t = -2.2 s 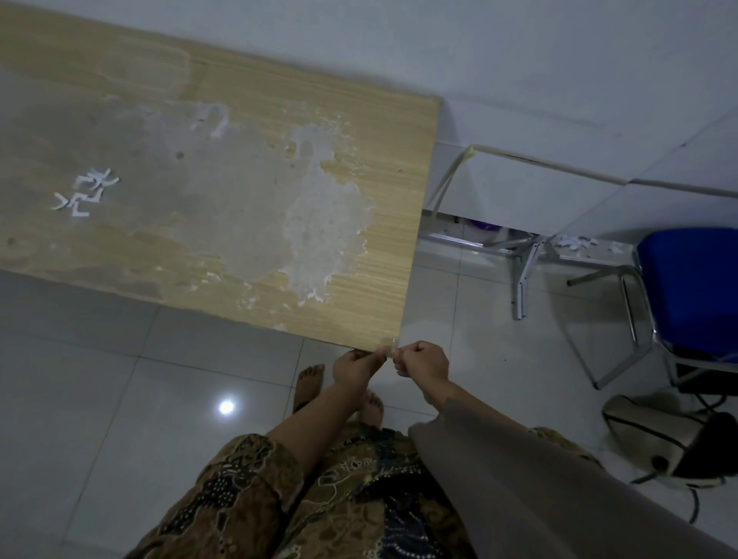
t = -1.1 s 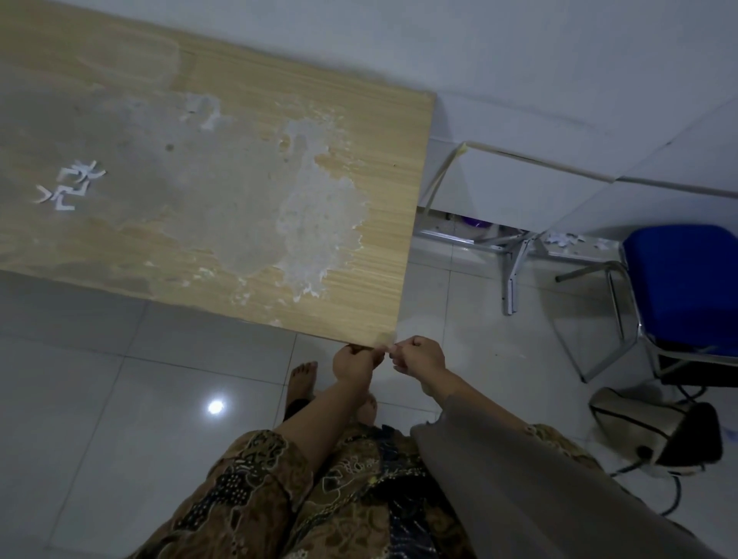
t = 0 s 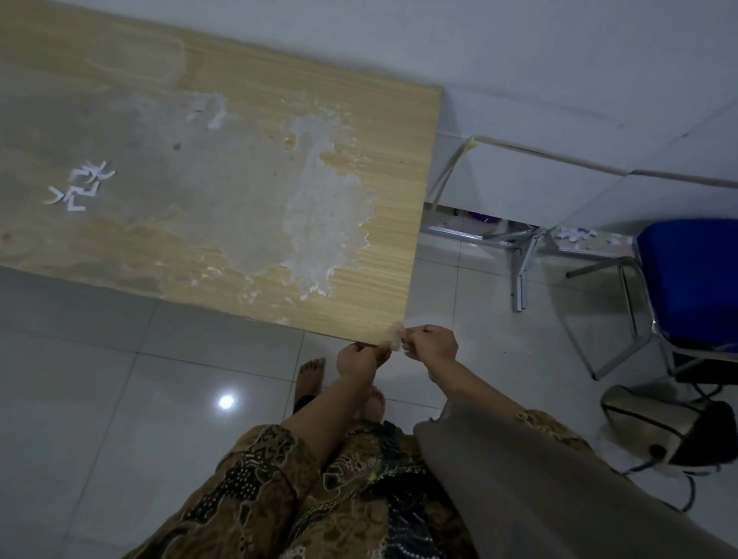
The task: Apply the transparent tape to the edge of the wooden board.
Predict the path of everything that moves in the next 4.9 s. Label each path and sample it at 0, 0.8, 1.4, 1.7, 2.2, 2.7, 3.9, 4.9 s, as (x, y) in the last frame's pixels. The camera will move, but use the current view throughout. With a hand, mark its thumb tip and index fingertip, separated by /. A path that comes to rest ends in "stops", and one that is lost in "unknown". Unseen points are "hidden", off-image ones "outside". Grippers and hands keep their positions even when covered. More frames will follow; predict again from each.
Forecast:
right hand: (400, 331)/(404, 336) (396, 337)/(396, 341) (390, 346)/(393, 336) (387, 341)/(393, 339) (393, 338)/(392, 333) (395, 343)/(394, 334) (392, 329)/(392, 331) (392, 330)/(394, 332)

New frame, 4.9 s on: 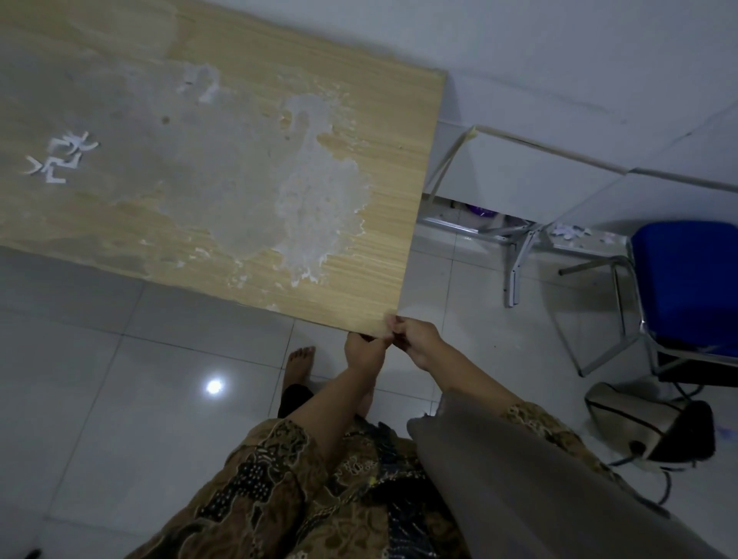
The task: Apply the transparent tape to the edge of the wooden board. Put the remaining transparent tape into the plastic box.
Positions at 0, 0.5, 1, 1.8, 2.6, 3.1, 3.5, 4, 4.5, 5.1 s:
bunch of white L-shaped tape strips: (75, 143) (75, 143) (75, 143) (75, 143) (75, 143) (75, 143) (71, 143) (68, 129) (19, 127) outside
left hand: (392, 339)/(379, 326) (380, 334)/(377, 332) (365, 326)/(369, 342) (169, 254)/(190, 267) outside outside/(2, 149) outside/(16, 138) (32, 114)/(43, 122) (7, 87)/(47, 111) outside/(20, 139)
right hand: (384, 320)/(386, 322) (385, 319)/(385, 322) (404, 313)/(397, 314) (272, 255)/(255, 241) (99, 214)/(80, 201) (66, 146)/(66, 138) (61, 138)/(67, 141) (62, 122)/(72, 133) (6, 117)/(25, 118) (13, 165)/(32, 160)

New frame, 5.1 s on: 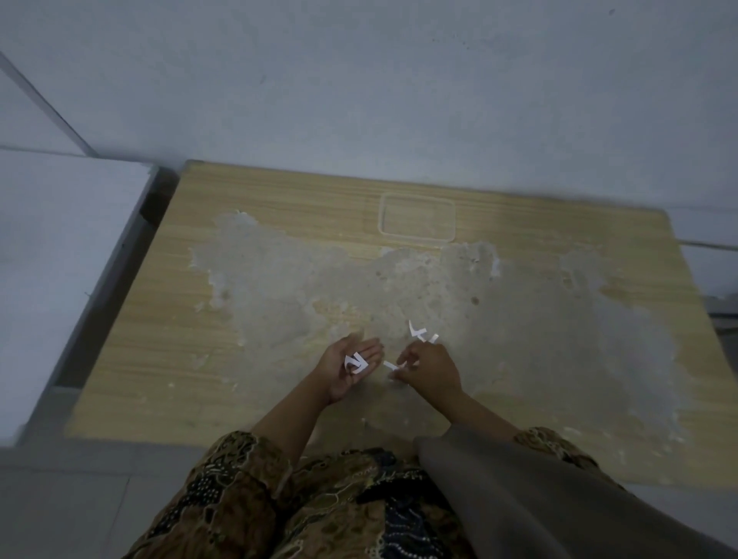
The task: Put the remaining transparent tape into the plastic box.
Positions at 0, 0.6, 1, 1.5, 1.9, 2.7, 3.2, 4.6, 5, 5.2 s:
bunch of white L-shaped tape strips: (356, 363) (364, 366) (373, 364) (369, 367) (367, 361) (406, 257) (418, 220) (409, 220) stops
left hand: (358, 337)/(378, 347) (373, 341)/(388, 347) (382, 343)/(392, 349) (378, 357)/(387, 353) (378, 346)/(385, 342) (396, 228)/(421, 238) (404, 189)/(427, 204) (400, 203)/(413, 209) (388, 283)/(403, 291) (388, 312)/(400, 322)
right hand: (391, 378)/(401, 368) (387, 364)/(395, 360) (396, 366)/(405, 362) (407, 381)/(413, 374) (412, 376)/(416, 372) (412, 251)/(422, 246) (423, 209)/(431, 205) (443, 225)/(433, 229) (429, 319)/(430, 317) (426, 345)/(433, 342)

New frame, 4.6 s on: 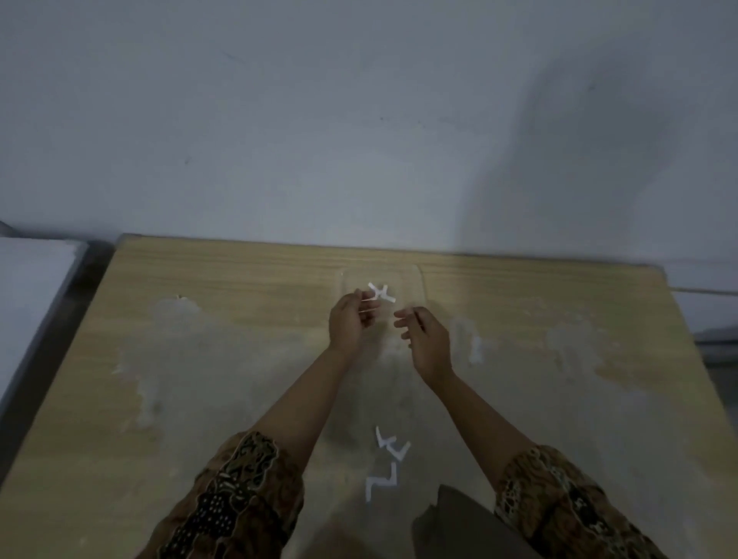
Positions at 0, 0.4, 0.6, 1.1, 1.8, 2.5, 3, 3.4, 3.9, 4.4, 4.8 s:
pair of white L-shaped tape strips: (381, 481) (381, 481) (381, 481) (382, 478) (374, 480) (361, 466) (348, 461) (351, 458) (348, 453) (353, 424) (366, 342)
pair of white L-shaped tape strips: (392, 446) (392, 446) (392, 446) (392, 446) (392, 446) (392, 446) (391, 447) (390, 453) (385, 441) (379, 405) (385, 337)
left hand: (358, 293)/(375, 298) (348, 391)/(364, 405) (349, 426)/(361, 443) (372, 498)/(369, 479) (365, 486)/(368, 493) (352, 451)/(374, 459) (357, 469)/(360, 459) (359, 464)/(365, 453) (352, 453)/(356, 447) (352, 418)/(366, 412) (371, 353)/(382, 339)
right hand: (410, 316)/(399, 320) (398, 432)/(400, 427) (394, 467)/(403, 460) (402, 500)/(403, 486) (394, 494)/(398, 473) (370, 495)/(383, 463) (397, 472)/(400, 438) (404, 471)/(407, 470) (389, 452)/(400, 448) (385, 414)/(389, 422) (387, 346)/(390, 351)

